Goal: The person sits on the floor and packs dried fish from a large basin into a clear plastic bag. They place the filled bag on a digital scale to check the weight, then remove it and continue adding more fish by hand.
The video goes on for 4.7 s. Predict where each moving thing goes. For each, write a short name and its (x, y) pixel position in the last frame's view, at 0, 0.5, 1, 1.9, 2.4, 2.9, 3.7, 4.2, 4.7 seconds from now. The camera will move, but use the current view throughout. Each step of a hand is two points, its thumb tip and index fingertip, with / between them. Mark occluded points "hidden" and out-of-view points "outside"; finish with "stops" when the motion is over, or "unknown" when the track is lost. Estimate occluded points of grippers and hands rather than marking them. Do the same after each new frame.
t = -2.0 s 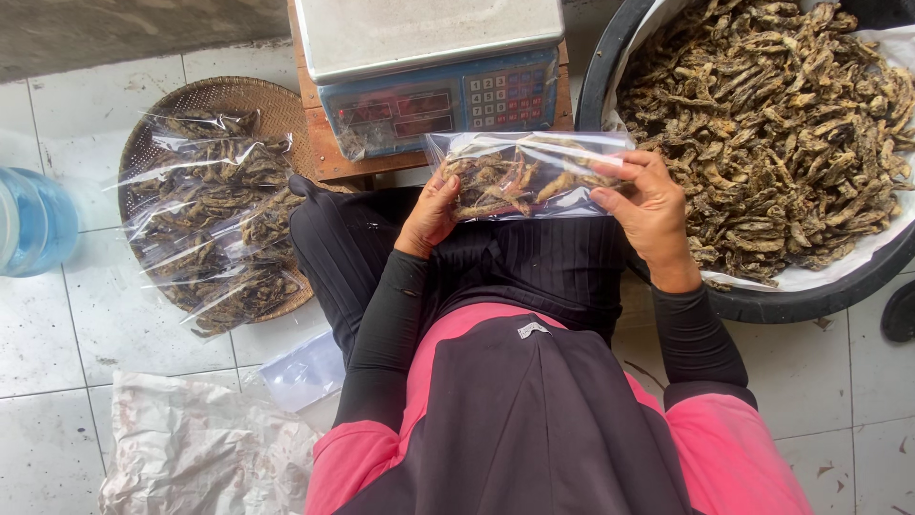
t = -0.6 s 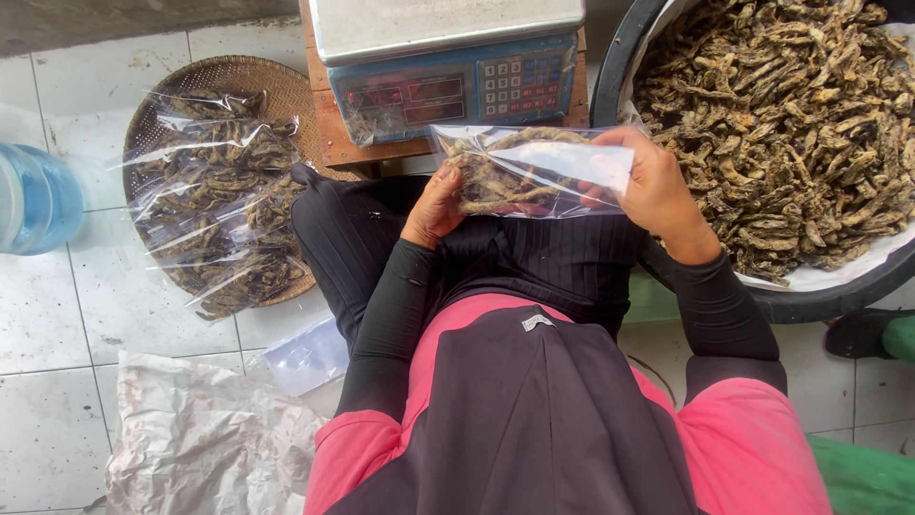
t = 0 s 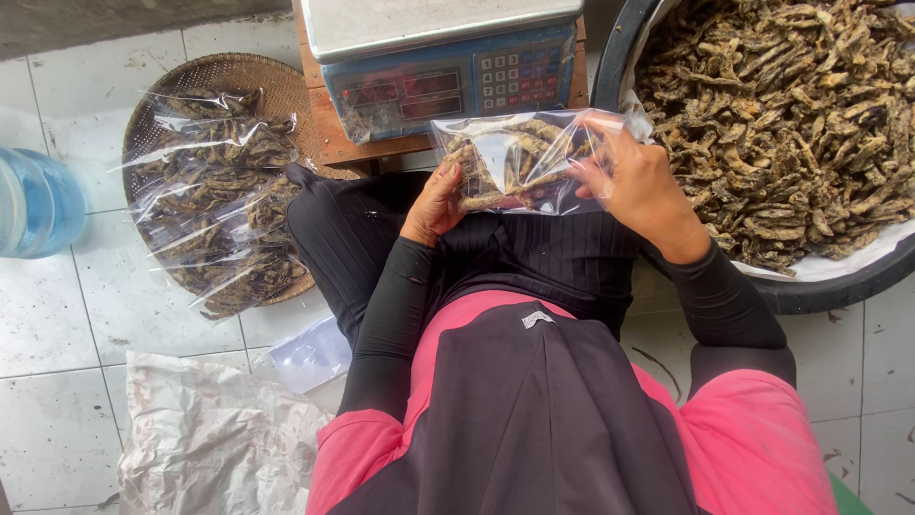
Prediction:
clear plastic bag of dried fish: (529, 163) (487, 122) (477, 131) (512, 135) (528, 160) (533, 162) (524, 186) (522, 174) (523, 172)
short dried fish piece: hidden hidden hidden (792, 122) (614, 155) (609, 176) hidden hidden hidden
left hand: (455, 165)/(475, 147) (417, 153)/(459, 143) (409, 155)/(450, 147) (437, 152)/(468, 143) (454, 167)/(468, 142) (456, 164)/(473, 142) (490, 178)/(523, 192) (482, 229)/(510, 178) (488, 229)/(503, 169)
right hand: (575, 169)/(580, 123) (827, 66)/(826, 58) (643, 164)/(666, 140) (784, 129)/(803, 119) (625, 174)/(613, 145) (630, 177)/(615, 133) (535, 165)/(513, 145) (535, 94)/(524, 81) unknown

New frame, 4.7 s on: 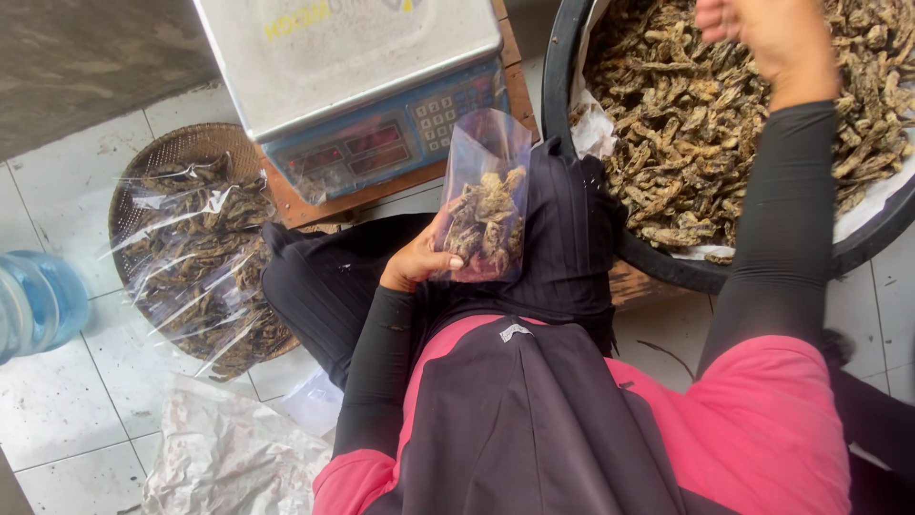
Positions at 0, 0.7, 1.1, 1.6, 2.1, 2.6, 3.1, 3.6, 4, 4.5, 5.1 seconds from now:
clear plastic bag of dried fish: (485, 200) (486, 196) (486, 194) (487, 184) (481, 208) (497, 222) (506, 247) (506, 258) (515, 268) (510, 279) (493, 270)
slender dried fish pieces: hidden hidden hidden (667, 115) (674, 152) (600, 145) (563, 174) (547, 211) (535, 245) (538, 259) (522, 252)
left hand: (458, 264)/(467, 199) (456, 252)/(476, 195) (459, 250)/(475, 195) (459, 243)/(475, 185) (450, 262)/(460, 203) (457, 265)/(478, 210) (464, 276)/(489, 227) (464, 289)/(496, 244) (474, 292)/(500, 254) (473, 312)/(500, 266) (467, 296)/(492, 257)

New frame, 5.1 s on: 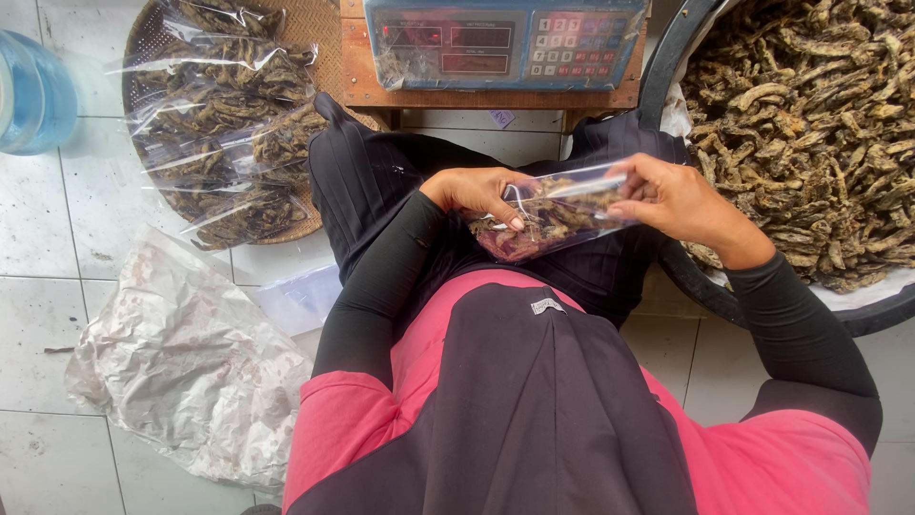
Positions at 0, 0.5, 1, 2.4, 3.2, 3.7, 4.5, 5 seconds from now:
clear plastic bag of dried fish: (555, 212) (559, 206) (558, 204) (561, 200) (567, 196) (565, 159) (566, 139) (589, 162)
thick curved dried fish piece: (761, 93) (761, 93) (761, 93) (761, 93) (761, 93) (761, 93) (786, 92) (723, 89)
left hand: (518, 230)/(550, 202) (521, 230)/(553, 200) (520, 228)/(553, 199) (522, 229)/(558, 200) (525, 222)/(557, 197) (518, 198)/(550, 165) (528, 184)/(549, 151) (541, 200)/(572, 161)
right hand: (613, 209)/(611, 186) (623, 205)/(620, 188) (642, 194)/(632, 165) (624, 189)/(615, 175) (605, 178)/(566, 154) (796, 95)/(796, 77) (815, 98)/(813, 96) (795, 93)/(808, 95)

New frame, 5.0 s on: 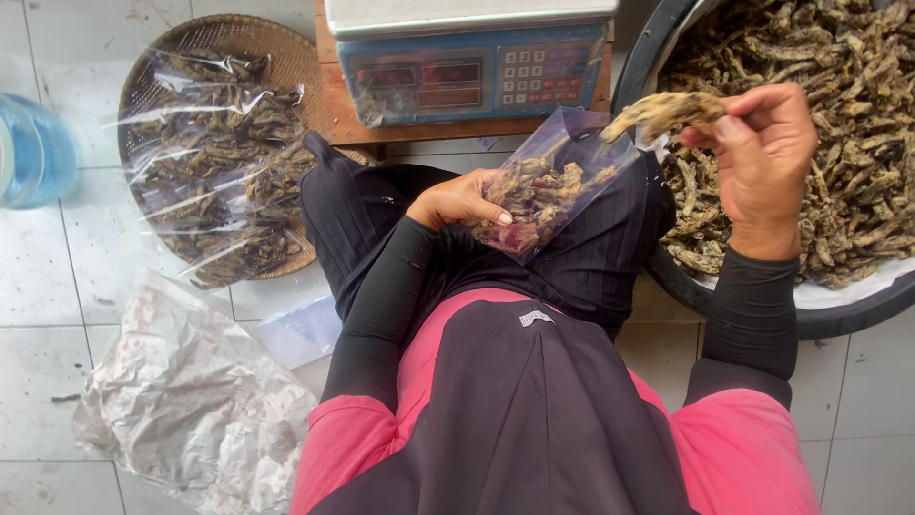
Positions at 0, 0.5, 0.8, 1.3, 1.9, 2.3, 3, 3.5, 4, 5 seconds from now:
clear plastic bag of dried fish: (552, 183) (543, 195) (542, 199) (537, 206) (532, 224) (526, 224) (529, 227) (483, 160) (465, 108) (501, 88)
thick curved dried fish piece: (663, 110) (590, 143) (586, 159) (561, 174) hidden hidden hidden hidden hidden hidden
left hand: (509, 222)/(537, 183) (499, 232)/(527, 199) (500, 233)/(528, 204) (501, 235)/(527, 208) (498, 243)/(525, 219) (497, 248)/(525, 220) (492, 242)/(525, 210) (453, 212)/(488, 148) (453, 162)/(469, 99) (468, 138)/(481, 66)
right hand: (727, 111)/(738, 113) (643, 135)/(645, 129) (639, 151)/(642, 143) (601, 183)/(606, 173) (570, 239)/(560, 213) (558, 257)/(565, 232) (576, 226)/(571, 201) (708, 143)/(709, 129) (671, 170)/(670, 150) (699, 158)/(703, 152)

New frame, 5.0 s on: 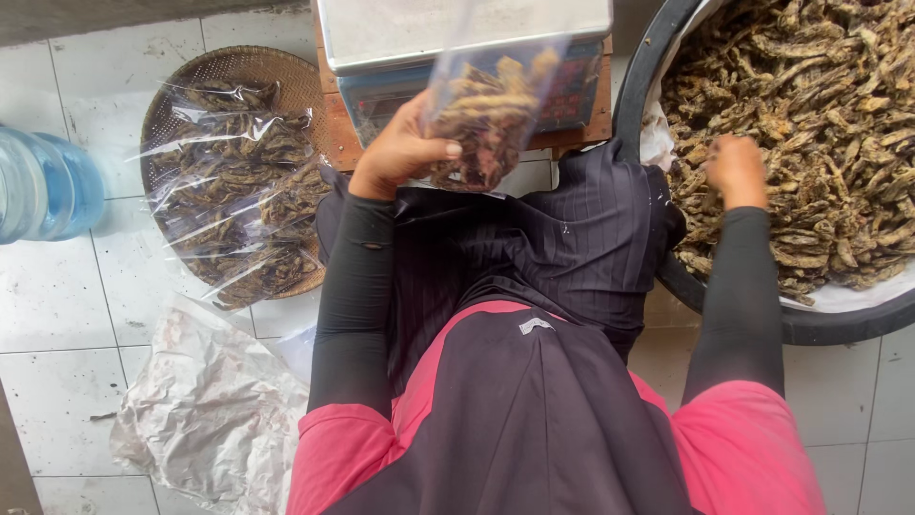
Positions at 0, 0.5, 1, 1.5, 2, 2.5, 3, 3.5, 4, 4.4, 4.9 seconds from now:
clear plastic bag of dried fish: (489, 103) (531, 158) (528, 192) (531, 180) (520, 186) (519, 187) (530, 188) (501, 134) (418, 84) (414, 93) (545, 115)
long pale dried fish piece: hidden (681, 93) (528, 162) (559, 140) (551, 148) (548, 149) hidden hidden hidden hidden hidden
small dried fish piece: hidden hidden hidden (623, 138) (580, 167) hidden hidden hidden hidden hidden hidden
left hand: (459, 154)/(470, 83) (496, 193)/(525, 139) (487, 211)/(527, 176) (487, 207)/(526, 164) (488, 205)/(522, 160) (490, 205)/(525, 160) (502, 205)/(534, 156) (463, 172)/(492, 113) (420, 141)/(421, 82) (424, 141)/(421, 79) (513, 165)/(525, 105)
right hand: (704, 157)/(708, 150) (742, 114)/(762, 100) (570, 185)/(560, 170) (639, 154)/(631, 117) (591, 175)/(574, 153) (570, 161)/(579, 130) (579, 165)/(552, 134) (826, 21)/(809, 22) (693, 146)/(694, 126) (695, 123)/(704, 114) (797, 98)/(815, 83)

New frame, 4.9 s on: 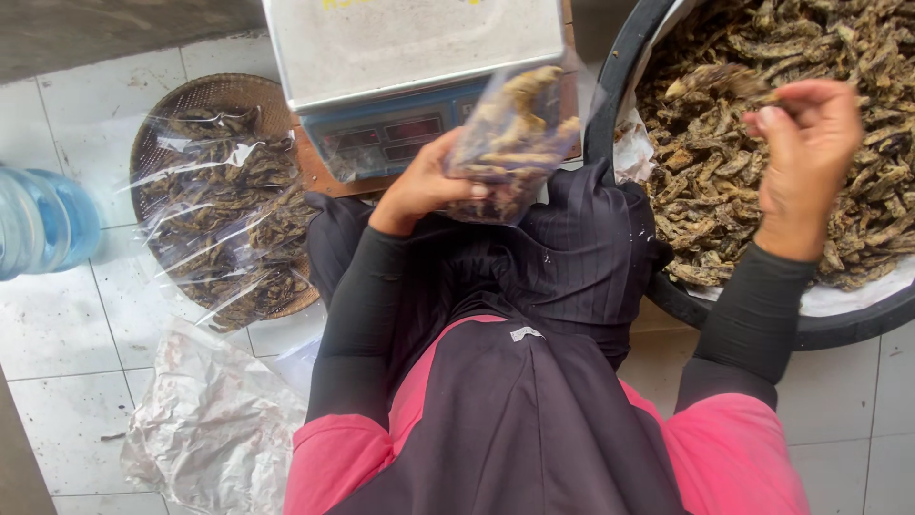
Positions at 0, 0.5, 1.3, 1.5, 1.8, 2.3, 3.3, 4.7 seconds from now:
clear plastic bag of dried fish: (512, 140) (545, 176) (517, 208) (518, 215) (495, 150) (407, 22) outside outside
dark stubby dried fish piece: (722, 83) (599, 123) (547, 182) (552, 201) (515, 103) outside hidden hidden
left hand: (482, 192)/(491, 130) (504, 215)/(524, 165) (484, 232)/(510, 185) (483, 235)/(509, 188) (453, 198)/(475, 137) (383, 23)/outside outside (270, 78)/(272, 68)
right hand: (767, 113)/(783, 98) (639, 136)/(648, 134) (565, 204)/(556, 190) (563, 209)/(556, 192) (554, 161)/(543, 114) outside/(513, 7) (571, 16)/outside outside

